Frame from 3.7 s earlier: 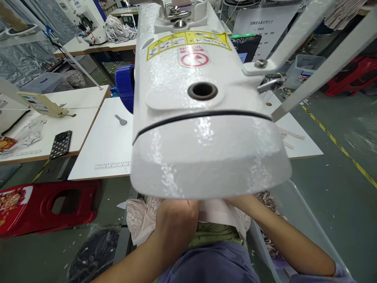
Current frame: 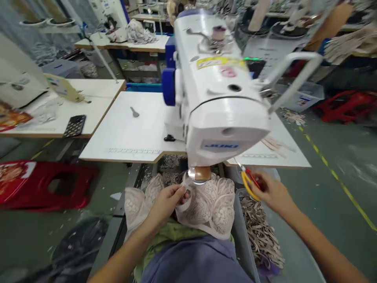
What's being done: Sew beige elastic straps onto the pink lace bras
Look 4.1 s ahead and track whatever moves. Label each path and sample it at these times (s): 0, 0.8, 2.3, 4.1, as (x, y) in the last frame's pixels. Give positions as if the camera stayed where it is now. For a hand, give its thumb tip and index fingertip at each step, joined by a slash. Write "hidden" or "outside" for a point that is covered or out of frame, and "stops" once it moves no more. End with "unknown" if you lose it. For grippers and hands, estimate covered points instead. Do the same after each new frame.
pink lace bra: (209, 206) (199, 207) (204, 202) (215, 191)
red and yellow scissors: (250, 181) (213, 219) (254, 145) (254, 145)
left hand: (188, 186)/(189, 196) (183, 189)/(182, 202) (176, 187)/(177, 191) (198, 176)/(196, 174)
right hand: (240, 192)/(237, 187) (215, 220)/(209, 207) (226, 178)/(221, 174) (205, 156)/(203, 159)

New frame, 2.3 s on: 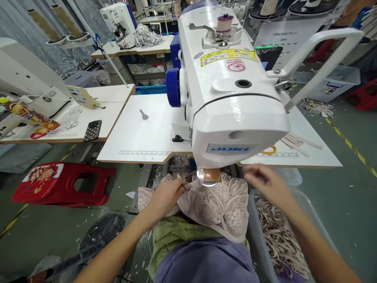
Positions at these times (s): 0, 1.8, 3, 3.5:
pink lace bra: (215, 204) (227, 193) stops
left hand: (186, 188)/(188, 191) (207, 177)/(206, 175) (208, 183)/(208, 179) (203, 182)/(206, 179)
right hand: (239, 180)/(233, 175) (215, 157)/(213, 159) (217, 157)/(220, 159) (219, 160)/(220, 164)

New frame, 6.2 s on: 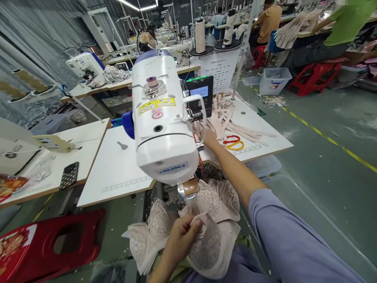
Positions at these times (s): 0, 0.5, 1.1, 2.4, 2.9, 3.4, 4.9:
pink lace bra: (212, 224) (200, 228) (214, 220) (202, 215) (203, 215) (205, 216) (211, 205)
beige elastic strap: hidden (222, 183) (210, 208) hidden hidden hidden hidden
left hand: (202, 217)/(194, 232) (190, 213)/(183, 230) (203, 220)/(204, 220) (190, 195)/(198, 187) (190, 193)/(197, 190) (188, 198)/(194, 193) (203, 203)/(196, 186)
right hand: (198, 135)/(201, 133) (213, 189)/(212, 195) (202, 202)/(200, 206) unknown

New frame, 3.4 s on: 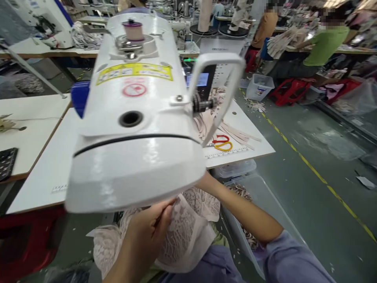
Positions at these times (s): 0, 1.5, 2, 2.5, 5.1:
pink lace bra: (188, 228) (197, 213) (198, 213) (194, 213) (188, 218)
left hand: (170, 207)/(178, 200) (187, 211)/(182, 192) (183, 208)/(182, 190) (169, 209)/(162, 194) unknown

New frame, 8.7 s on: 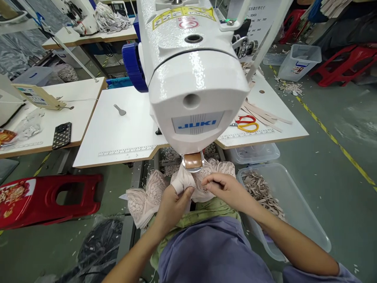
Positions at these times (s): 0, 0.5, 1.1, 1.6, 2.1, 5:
beige elastic strap: (200, 186) (212, 191) (212, 185) (218, 171) (198, 158) hidden
left hand: (196, 187)/(197, 193) (203, 192)/(206, 195) (201, 185)/(199, 194) (150, 194)/(173, 168) (189, 183)/(193, 170) (197, 178)/(192, 157)
right hand: (205, 185)/(200, 185) (208, 191)/(209, 191) (204, 189)/(204, 194) (210, 180)/(205, 180) (199, 162)/(209, 161) (191, 141)/(189, 137)

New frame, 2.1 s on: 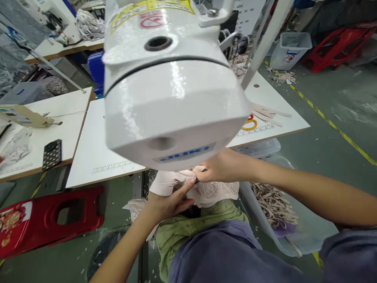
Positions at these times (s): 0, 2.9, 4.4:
pink lace bra: (203, 189) (205, 187) (216, 190)
left hand: (191, 195)/(193, 181) (199, 189)/(191, 167) (211, 202)/(210, 214)
right hand: (198, 172)/(209, 173) (188, 148)/(186, 145) (208, 207)/(213, 216)

